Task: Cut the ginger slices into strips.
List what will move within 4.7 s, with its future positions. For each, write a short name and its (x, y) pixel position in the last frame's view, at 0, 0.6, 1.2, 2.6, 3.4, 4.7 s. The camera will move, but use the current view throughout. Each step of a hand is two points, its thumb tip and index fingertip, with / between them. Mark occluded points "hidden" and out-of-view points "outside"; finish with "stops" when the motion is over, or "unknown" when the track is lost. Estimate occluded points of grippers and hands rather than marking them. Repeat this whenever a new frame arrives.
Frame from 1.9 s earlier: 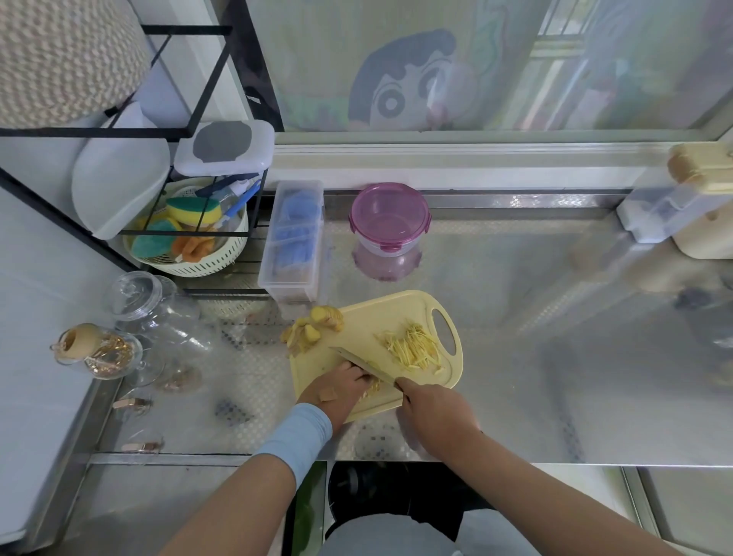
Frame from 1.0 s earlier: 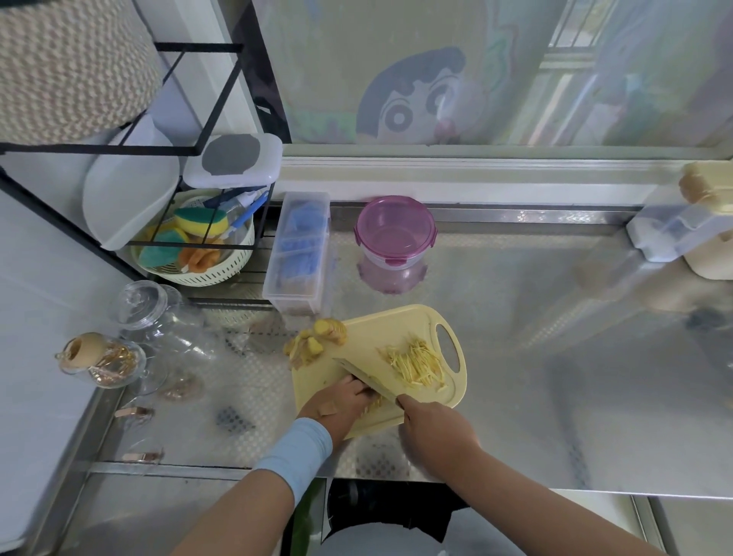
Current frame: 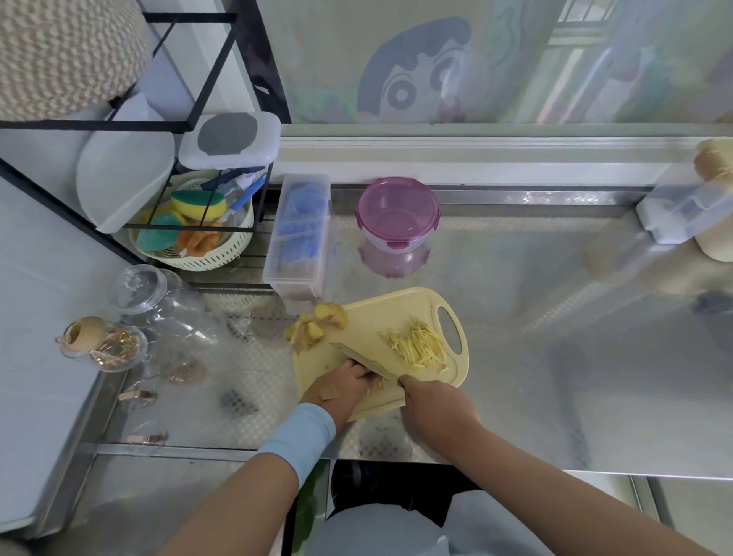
left hand: (362, 386)/(383, 361) (361, 397)/(380, 368) (360, 388)/(381, 361) (360, 395)/(380, 372) (359, 393)/(376, 371) (348, 404)/(374, 379)
right hand: (420, 398)/(406, 387) (421, 395)/(412, 392) (426, 398)/(410, 391) (418, 394)/(407, 389) (421, 393)/(409, 390) (411, 386)/(402, 386)

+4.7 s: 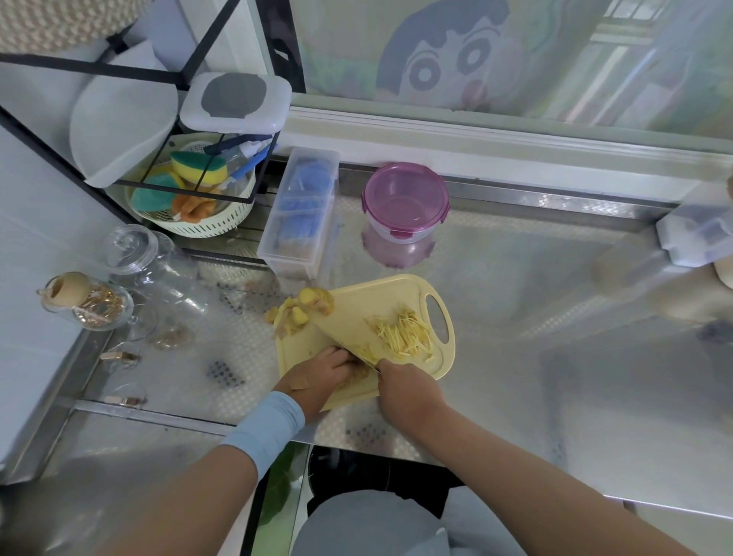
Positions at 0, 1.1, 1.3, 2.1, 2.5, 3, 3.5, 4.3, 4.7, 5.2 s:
kitchen knife: (350, 347) (349, 351) (352, 355) (344, 347) (355, 356) (359, 361) (354, 354) (358, 361) (352, 353) (341, 348)
left hand: (329, 391)/(359, 370) (334, 384)/(358, 363) (337, 384)/(361, 363) (333, 391)/(358, 367) (336, 379)/(360, 358) (337, 381)/(359, 360) (337, 370)/(356, 355) (342, 376)/(358, 361) (340, 375)/(359, 358) (347, 371)/(365, 367)
right hand: (396, 381)/(387, 380) (401, 387)/(391, 385) (401, 391)/(392, 392) (391, 381)/(382, 380) (398, 391)/(393, 389) (399, 393)/(397, 393) (392, 387)/(389, 385) (396, 392)/(394, 390) (392, 385)/(388, 383) (385, 379)/(379, 377)

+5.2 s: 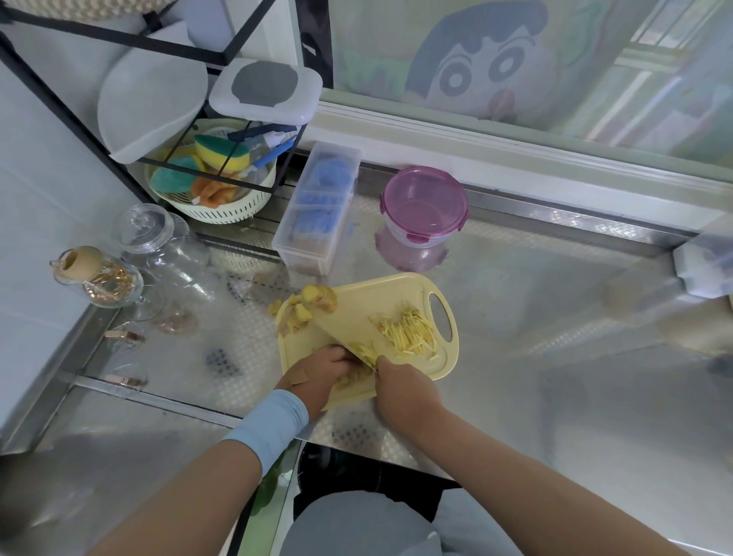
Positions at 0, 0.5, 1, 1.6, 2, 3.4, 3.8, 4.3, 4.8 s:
kitchen knife: (349, 347) (347, 346) (353, 349) (351, 345) (361, 359) (346, 344) (359, 354) (368, 364) (353, 351)
left hand: (353, 371)/(371, 369) (343, 374)/(362, 362) (344, 374)/(365, 360) (331, 393)/(358, 368) (336, 391)/(363, 364) (336, 377)/(359, 362) (338, 377)/(362, 362) (335, 387)/(360, 366) (337, 374)/(360, 361)
right hand: (391, 382)/(386, 380) (388, 380)/(384, 378) (393, 385)/(391, 383) (390, 380)/(390, 381) (400, 391)/(403, 393) (385, 375)/(385, 374) (396, 384)/(398, 388) (399, 384)/(407, 392) (388, 382)/(388, 380)

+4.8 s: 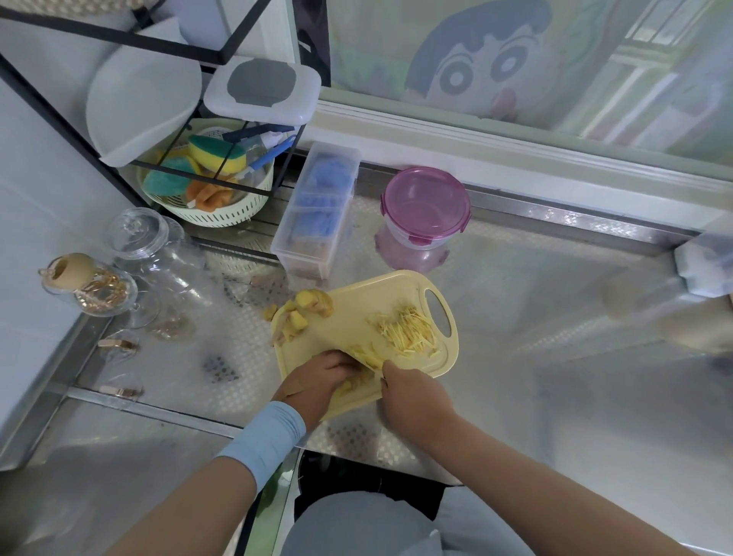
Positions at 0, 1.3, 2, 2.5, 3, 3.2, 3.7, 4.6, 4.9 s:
left hand: (339, 381)/(362, 367) (339, 393)/(357, 372) (329, 406)/(357, 376) (334, 396)/(356, 376) (332, 397)/(357, 376) (335, 394)/(356, 376) (335, 396)/(356, 376) (340, 391)/(353, 377) (341, 385)/(355, 375)

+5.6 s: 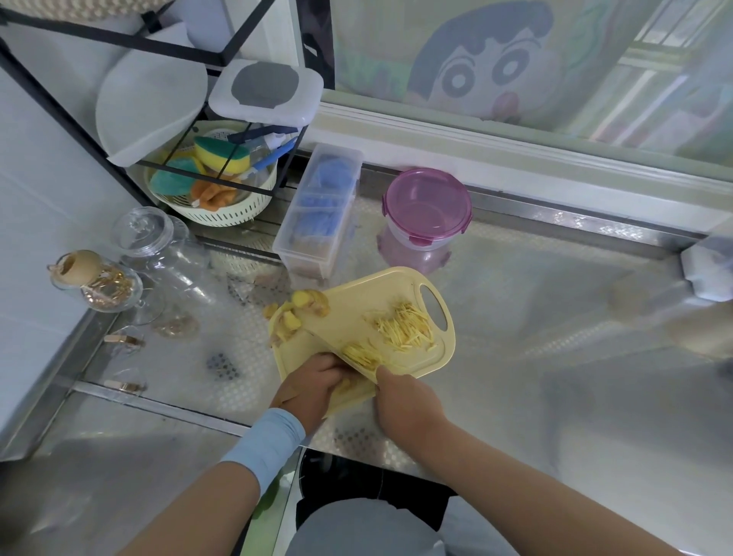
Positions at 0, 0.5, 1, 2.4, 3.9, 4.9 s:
kitchen knife: (347, 358) (351, 363) (354, 365) (351, 360) (334, 349) (342, 361)
left hand: (340, 381)/(354, 374) (339, 378)/(352, 375) (338, 378)/(350, 376) (338, 375)/(353, 372) (329, 400)/(345, 381) (338, 382)/(351, 371)
right hand: (390, 391)/(385, 389) (396, 397)/(394, 396) (389, 395)/(391, 395) (387, 392)/(390, 394) (371, 380)/(371, 377) (389, 401)/(383, 390)

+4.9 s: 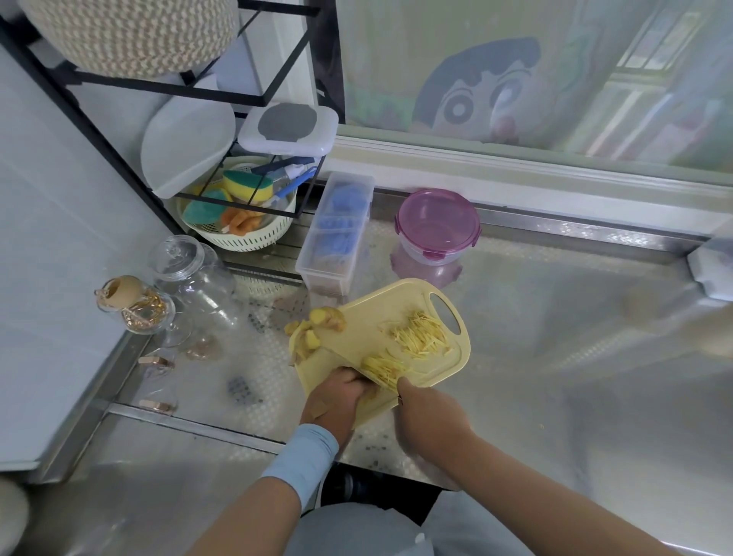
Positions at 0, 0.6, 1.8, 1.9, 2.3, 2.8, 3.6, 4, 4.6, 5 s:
right hand: (414, 411)/(408, 399) (407, 406)/(402, 397) (406, 405)/(400, 392) (401, 400)/(395, 392) (401, 403)/(398, 394) (399, 400)/(393, 396) (400, 402)/(394, 395) (399, 403)/(394, 393) (404, 406)/(408, 407) (399, 398)/(396, 388)

